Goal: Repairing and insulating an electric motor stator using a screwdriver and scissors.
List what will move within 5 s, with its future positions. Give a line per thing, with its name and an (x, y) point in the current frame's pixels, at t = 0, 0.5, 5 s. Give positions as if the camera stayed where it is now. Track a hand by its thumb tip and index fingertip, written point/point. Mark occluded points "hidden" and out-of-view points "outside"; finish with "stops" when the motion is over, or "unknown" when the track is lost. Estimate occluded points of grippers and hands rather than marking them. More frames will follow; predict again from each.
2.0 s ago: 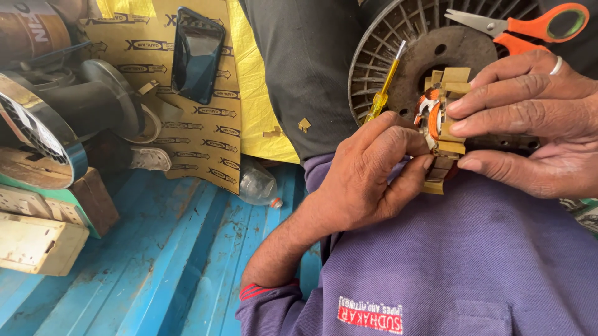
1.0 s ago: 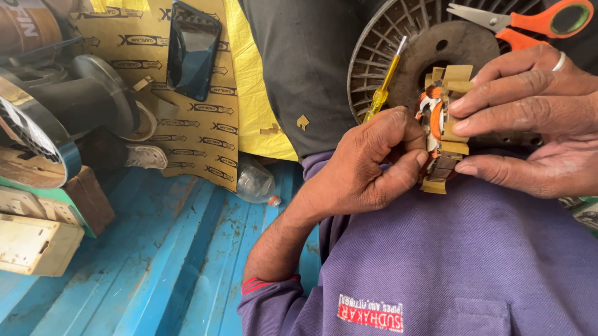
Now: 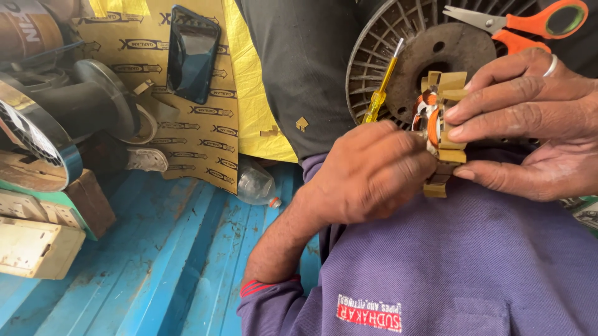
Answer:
motor stator with copper coils: (439, 131) (453, 126) (471, 33)
left hand: (419, 176)/(433, 158) (404, 130)/(398, 122) (288, 84)/(266, 68)
right hand: (462, 170)/(463, 130) (489, 148)/(492, 99) unknown

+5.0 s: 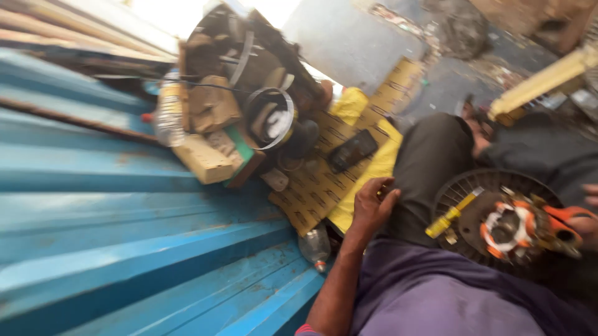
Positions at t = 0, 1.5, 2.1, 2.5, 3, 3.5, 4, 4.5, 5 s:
motor stator with copper coils: (513, 229) (501, 211) (504, 210) (502, 207) (499, 206) (499, 206) (498, 203) (500, 209) (503, 206)
yellow tester screwdriver: (452, 215) (415, 203) (447, 217) (451, 217) (447, 223) (445, 241) (450, 244) (413, 226) (467, 224)
left hand: (400, 195)/(392, 182) (436, 200)/(432, 192) (469, 210)/(472, 204) (474, 209)/(473, 205) (474, 209)/(473, 199) (479, 213)/(480, 202) (485, 211)/(484, 204) (475, 215)/(475, 205) (487, 211)/(483, 198)

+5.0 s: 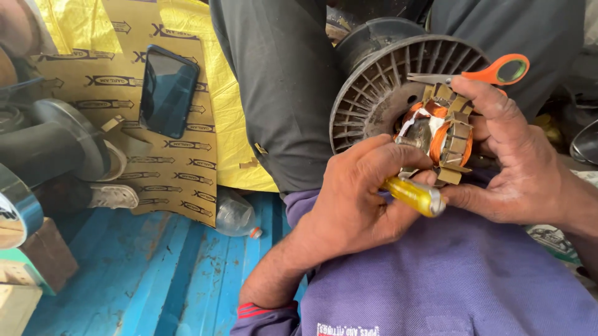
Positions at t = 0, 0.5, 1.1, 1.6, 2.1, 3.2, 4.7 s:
motor stator with copper coils: (437, 134) (437, 133) (428, 139) (421, 142) (419, 140) (432, 141) (468, 139)
yellow tester screwdriver: (404, 189) (410, 171) (376, 173) (374, 176) (368, 175) (330, 147) (492, 202)
left hand: (432, 183)/(418, 164) (417, 185)/(415, 161) (406, 178)/(394, 180) (396, 181)/(388, 182) (396, 186)/(391, 177) (378, 153)/(375, 155) (502, 184)/(487, 176)
right hand: (440, 199)/(461, 83) (430, 204)/(455, 89) (429, 210)/(439, 94) (421, 197)/(421, 107) (419, 192)/(423, 100) (467, 184)/(445, 87) (513, 180)/(536, 157)

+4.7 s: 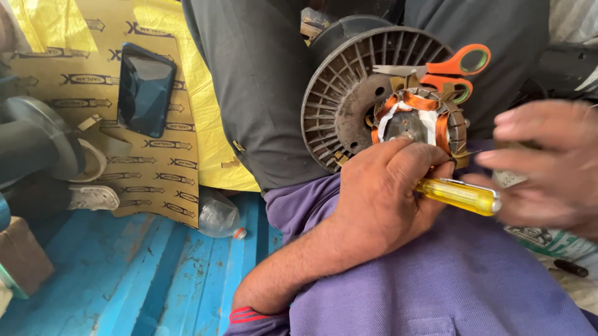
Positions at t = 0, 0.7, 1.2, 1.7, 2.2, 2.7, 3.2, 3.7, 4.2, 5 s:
motor stator with copper coils: (420, 129) (423, 123) (432, 126) (438, 125) (439, 125) (443, 124) (441, 124) (436, 136) (427, 137) (426, 135)
yellow tester screwdriver: (444, 190) (458, 189) (475, 224) (459, 221) (464, 214) (485, 203) (447, 179) (335, 161) (412, 221) (440, 202)
left hand: (453, 172)/(437, 165) (462, 176)/(442, 156) (455, 179)/(460, 159) (461, 170)/(465, 155) (469, 177)/(463, 158) (459, 178)/(463, 159) (475, 172)/(454, 168) (395, 150)/(392, 156) (436, 204)/(430, 194) (458, 192)/(457, 194)
right hand: (473, 170)/(492, 146) (452, 189)/(458, 168) (455, 170)/(470, 161) (455, 171)/(471, 172) (460, 171)/(482, 162) (464, 177)/(483, 163) (464, 176)/(471, 169) (461, 178)/(469, 168) (455, 176)/(470, 168) (453, 182)/(465, 167)

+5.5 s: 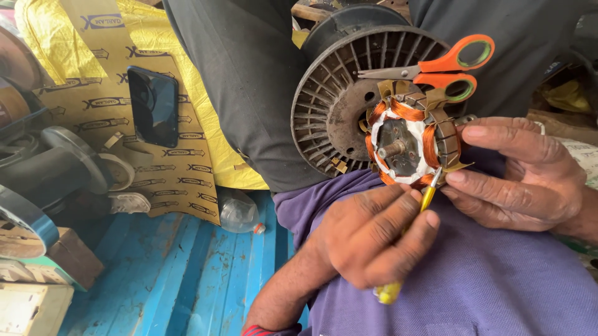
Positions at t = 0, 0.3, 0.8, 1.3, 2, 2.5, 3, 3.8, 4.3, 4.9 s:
motor stator with copper coils: (413, 140) (413, 140) (403, 144) (408, 143) (396, 149) (380, 154) (373, 161) (365, 161) (362, 150) (368, 147)
yellow tester screwdriver: (416, 219) (410, 238) (415, 217) (399, 186) (397, 226) (370, 208) (359, 214) (326, 238) (310, 193) (335, 217)
left hand: (423, 215)/(430, 213) (423, 221)/(426, 215) (413, 204)/(407, 188) (392, 198)/(388, 181) (387, 196)/(378, 189) (371, 198)/(349, 179) (369, 198)/(346, 182) (339, 202)/(331, 193) (346, 194)/(338, 184) (353, 208)/(337, 190)
right hand: (444, 189)/(453, 178) (443, 190)/(451, 179) (444, 198)/(434, 186) (413, 208)/(414, 203) (402, 215)/(402, 198) (375, 205)/(383, 172) (369, 203)/(371, 161) (373, 206)/(368, 161) (370, 202)/(369, 155) (376, 200)/(376, 153)

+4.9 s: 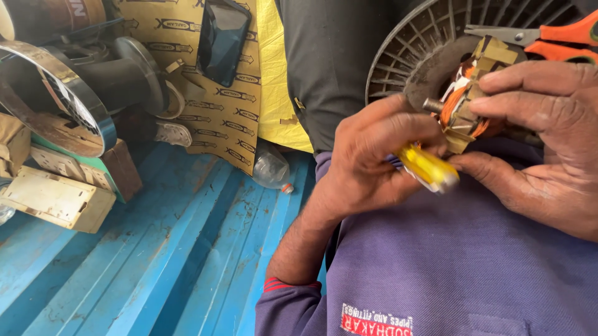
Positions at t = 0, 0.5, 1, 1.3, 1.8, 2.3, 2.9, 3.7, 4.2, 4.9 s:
motor stator with copper coils: (470, 101) (462, 95) (454, 89) (456, 87) (473, 91) (466, 95) (462, 94) (462, 94) (461, 92) (471, 89)
yellow tester screwdriver: (420, 163) (312, 119) (392, 149) (441, 170) (402, 113) (366, 168) (411, 171) (424, 162) (394, 176) (404, 140)
left hand: (443, 158)/(434, 133) (344, 105)/(372, 106) (414, 130)/(406, 114) (420, 149)/(427, 111) (431, 133)/(418, 123) (402, 160)/(392, 138) (412, 176)/(418, 173) (429, 160)/(436, 163) (435, 179)/(425, 157) (437, 136)/(430, 119)
right hand: (456, 164)/(483, 105) (465, 156)/(499, 85) (459, 157)/(501, 24) (457, 153)/(493, 30) (471, 160)/(510, 37) (473, 166)/(512, 35) (464, 158)/(506, 30) (460, 157)/(507, 29) (453, 156)/(506, 32) (449, 162)/(506, 37)

